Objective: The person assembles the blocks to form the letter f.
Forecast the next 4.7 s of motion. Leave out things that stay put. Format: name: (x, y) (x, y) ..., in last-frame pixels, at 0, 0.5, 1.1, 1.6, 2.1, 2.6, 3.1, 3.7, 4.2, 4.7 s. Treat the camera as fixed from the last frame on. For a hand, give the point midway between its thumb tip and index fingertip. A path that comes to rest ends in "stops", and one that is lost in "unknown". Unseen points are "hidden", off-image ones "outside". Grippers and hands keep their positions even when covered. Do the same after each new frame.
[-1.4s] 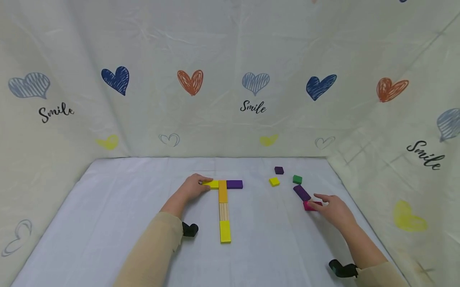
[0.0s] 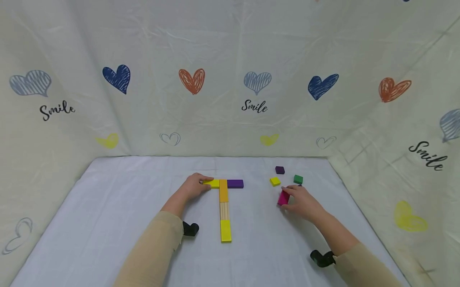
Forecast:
magenta rectangular block: (284, 199) (266, 202) (265, 203) (265, 201) (261, 192) (245, 176) (227, 168) (224, 170) stops
right hand: (288, 200) (270, 205) (271, 203) (271, 200) (268, 187) (252, 172) (232, 164) (228, 167) stops

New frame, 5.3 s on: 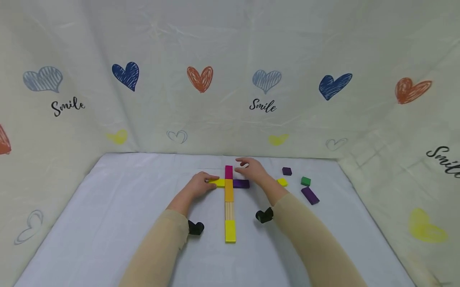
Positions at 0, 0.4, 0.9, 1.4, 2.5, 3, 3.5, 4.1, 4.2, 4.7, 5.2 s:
long purple block: (310, 195) (310, 195) (310, 195) (310, 195) (309, 195) (306, 190) (287, 174) (251, 161) (246, 159) (237, 155) (234, 158)
right hand: (241, 165) (260, 170) (294, 179) (319, 190) (314, 194) (310, 186) (292, 169) (258, 156) (253, 154) (244, 151) (241, 154)

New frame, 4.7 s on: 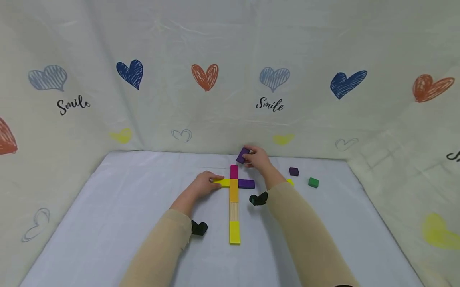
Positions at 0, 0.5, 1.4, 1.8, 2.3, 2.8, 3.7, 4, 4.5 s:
right hand: (250, 151) (247, 153) (246, 157) (246, 157) (246, 158) (246, 156) (276, 163) (292, 171) (295, 182)

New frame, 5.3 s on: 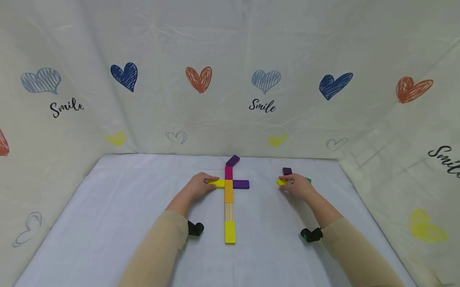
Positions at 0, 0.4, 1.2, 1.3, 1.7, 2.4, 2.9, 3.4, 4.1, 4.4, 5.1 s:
small yellow block: (281, 182) (281, 183) (259, 164) (255, 162) (248, 158) (245, 159) stops
right hand: (286, 183) (286, 183) (264, 164) (260, 163) (251, 159) (251, 158) (250, 156) (249, 156) (255, 157) (266, 161) (294, 168)

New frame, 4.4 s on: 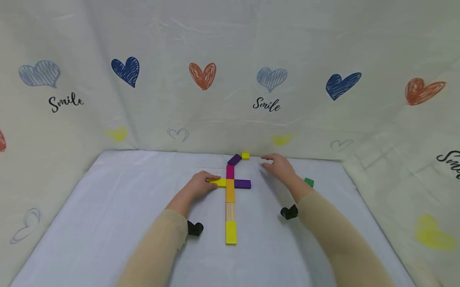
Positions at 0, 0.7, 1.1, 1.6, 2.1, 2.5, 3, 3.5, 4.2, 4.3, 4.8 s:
small purple block: (290, 172) (290, 172) (290, 171) (285, 168) (272, 162) (262, 161) (254, 159) stops
right hand: (269, 161) (297, 168) (297, 172) (293, 169) (279, 164) (269, 162) (260, 161) (260, 160) (265, 158) (268, 159) (288, 165)

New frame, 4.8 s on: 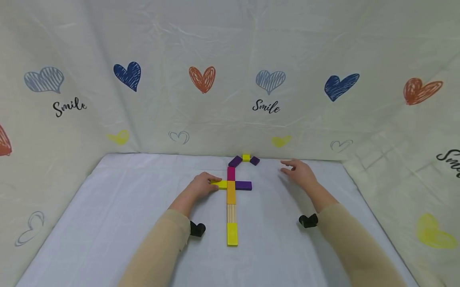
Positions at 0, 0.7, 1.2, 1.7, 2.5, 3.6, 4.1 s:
small green block: (310, 183) (310, 183) (310, 183) (306, 181) (275, 171) (261, 166) (261, 165)
right hand: (288, 166) (314, 176) (316, 183) (313, 181) (282, 172) (270, 166) (269, 166)

